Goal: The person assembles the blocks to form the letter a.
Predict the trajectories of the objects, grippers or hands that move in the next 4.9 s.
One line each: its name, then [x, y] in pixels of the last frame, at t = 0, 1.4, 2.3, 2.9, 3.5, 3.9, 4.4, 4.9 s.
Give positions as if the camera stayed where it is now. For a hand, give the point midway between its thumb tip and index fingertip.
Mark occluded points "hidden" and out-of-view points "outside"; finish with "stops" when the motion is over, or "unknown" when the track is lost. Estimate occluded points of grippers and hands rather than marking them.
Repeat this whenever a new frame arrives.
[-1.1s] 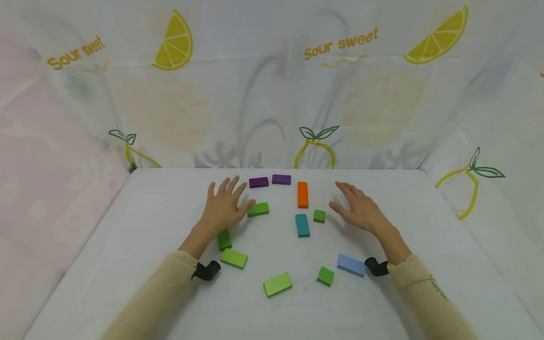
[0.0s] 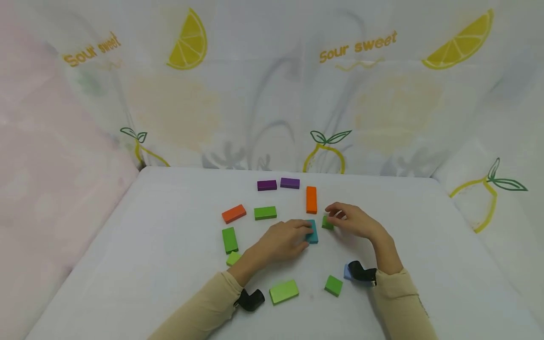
teal rectangular block: [312, 231] [296, 235] stops
small green square block: [327, 222] [324, 223] [323, 222] [317, 221] stops
left hand: [306, 239] [302, 213] [306, 208] stops
right hand: [323, 216] [320, 225] [321, 224] [316, 222] [312, 218] stops

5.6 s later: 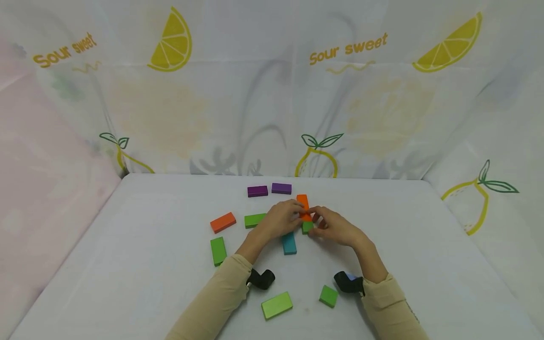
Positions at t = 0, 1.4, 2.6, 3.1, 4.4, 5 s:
left hand: [300, 217] [285, 188] [281, 190] [279, 190] [282, 196] [282, 196]

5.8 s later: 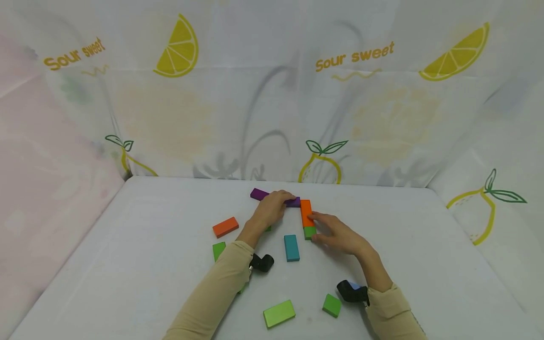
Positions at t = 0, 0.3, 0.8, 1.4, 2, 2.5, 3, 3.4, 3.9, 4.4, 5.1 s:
dark purple block: [259, 195] [259, 195] [259, 195] [259, 195] [259, 195] [261, 196] [261, 197] [262, 197] [264, 199] [265, 201] [267, 202]

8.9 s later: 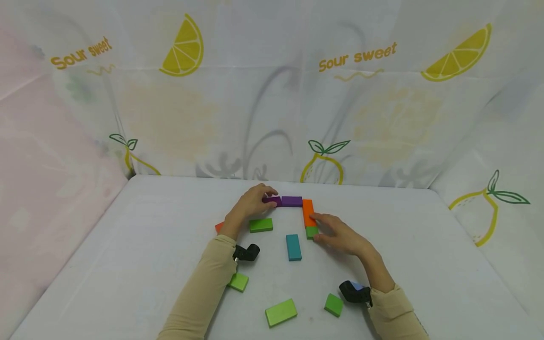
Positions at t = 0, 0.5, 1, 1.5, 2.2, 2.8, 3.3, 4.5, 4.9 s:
left hand: [272, 200] [274, 197] [275, 203] [269, 216] [264, 223] stops

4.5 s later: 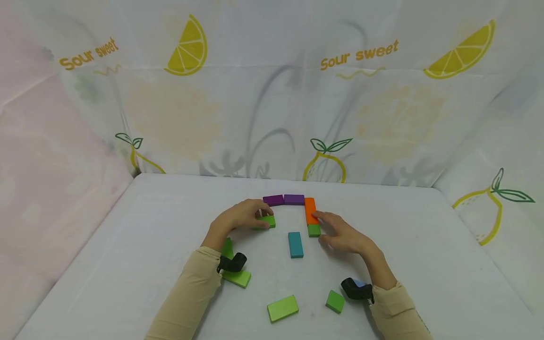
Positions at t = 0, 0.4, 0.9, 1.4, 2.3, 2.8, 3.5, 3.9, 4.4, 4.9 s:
green rectangular block: hidden [267, 221] [271, 221] [276, 221] [282, 222] [288, 226] [293, 229] [296, 229] stops

